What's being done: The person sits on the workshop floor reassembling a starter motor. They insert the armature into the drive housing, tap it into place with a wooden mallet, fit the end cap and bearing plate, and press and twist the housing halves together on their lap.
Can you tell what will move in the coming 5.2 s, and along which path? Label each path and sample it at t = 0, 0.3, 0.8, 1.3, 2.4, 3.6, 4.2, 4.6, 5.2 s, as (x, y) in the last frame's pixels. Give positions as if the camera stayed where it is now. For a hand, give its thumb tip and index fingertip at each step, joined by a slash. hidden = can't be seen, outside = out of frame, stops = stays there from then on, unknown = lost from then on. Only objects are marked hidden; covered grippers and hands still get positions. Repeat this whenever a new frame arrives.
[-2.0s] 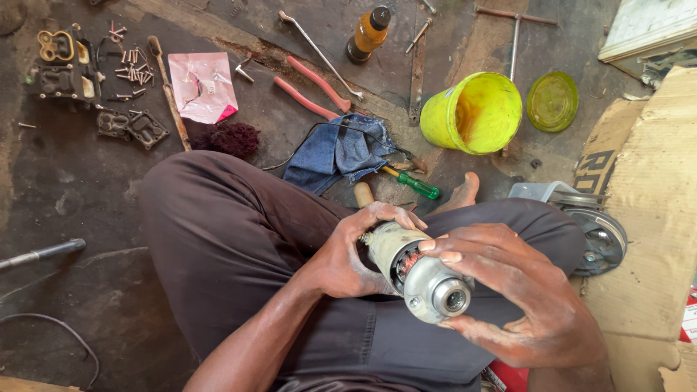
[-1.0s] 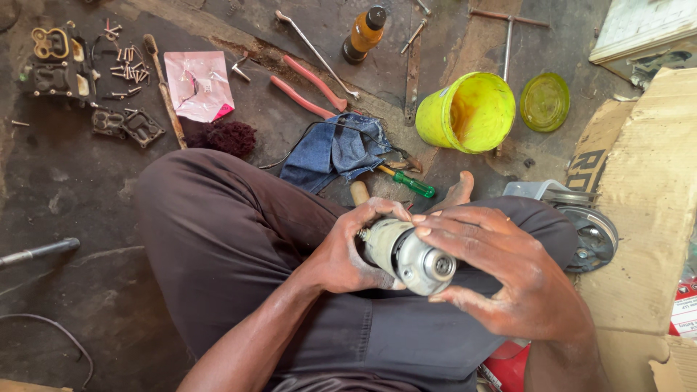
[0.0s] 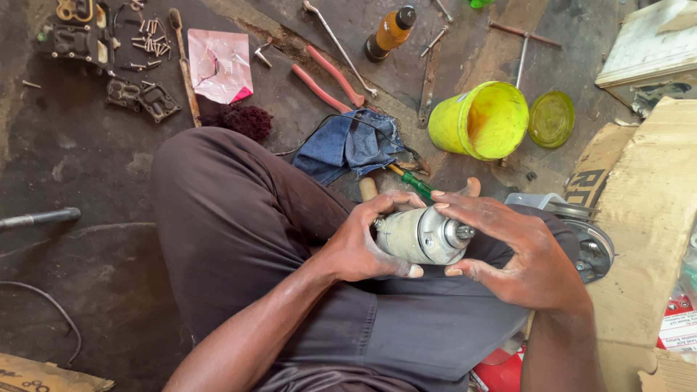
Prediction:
beige cylindrical starter motor body: (402, 235) (402, 236) (400, 239) (400, 239) (409, 241) (404, 248) (408, 248) (419, 255) (417, 278)
silver motor end cap: (444, 235) (444, 239) (441, 245) (441, 247) (453, 251) (446, 257) (456, 259) (543, 262) (534, 293)
left hand: (418, 277)/(424, 209) (416, 278)/(422, 206) (416, 283)/(422, 211) (414, 280)/(421, 212) (421, 283)/(430, 211) (416, 292)/(427, 222) (422, 293)/(431, 224) (414, 295)/(428, 225) (409, 310)/(424, 246)
right hand: (451, 276)/(443, 207) (450, 278)/(443, 209) (441, 288)/(445, 214) (419, 288)/(461, 215) (443, 285)/(454, 213) (442, 295)/(453, 218) (457, 296)/(469, 227) (523, 302)/(554, 226) (525, 341)/(567, 257)

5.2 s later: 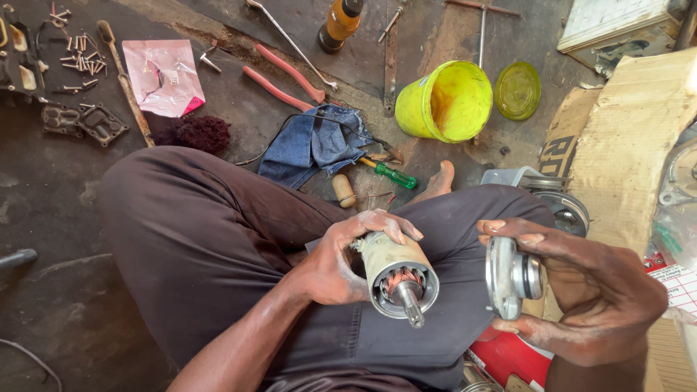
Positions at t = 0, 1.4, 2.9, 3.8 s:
beige cylindrical starter motor body: (396, 272) (396, 247) (395, 240) (392, 239)
silver motor end cap: (510, 277) (476, 263) (445, 264) (438, 248)
left hand: (393, 305)/(400, 240) (396, 286)/(402, 216) (401, 279)/(401, 211) (404, 277)/(403, 208)
right hand: (507, 325)/(537, 236) (488, 307)/(492, 206) (444, 301)/(442, 231) (437, 288)/(435, 215)

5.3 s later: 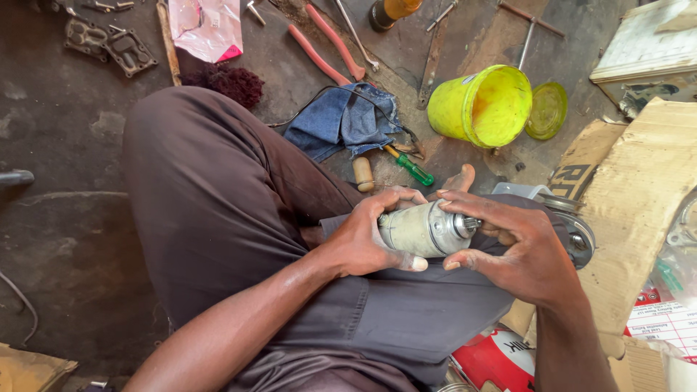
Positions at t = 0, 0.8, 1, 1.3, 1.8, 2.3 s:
beige cylindrical starter motor body: (408, 231) (411, 238) (413, 242) (415, 244) (423, 243) (428, 249)
silver motor end cap: (451, 228) (452, 236) (454, 242) (453, 243) (456, 245) (467, 250)
left hand: (422, 269)/(424, 205) (421, 274)/(426, 218) (424, 275)/(426, 216) (426, 277)/(428, 219) (432, 276)/(432, 220) (432, 284)/(438, 224)
right hand: (449, 269)/(446, 202) (449, 276)/(448, 210) (452, 280)/(440, 214) (455, 281)/(437, 221) (466, 276)/(443, 226) (463, 284)/(462, 215)

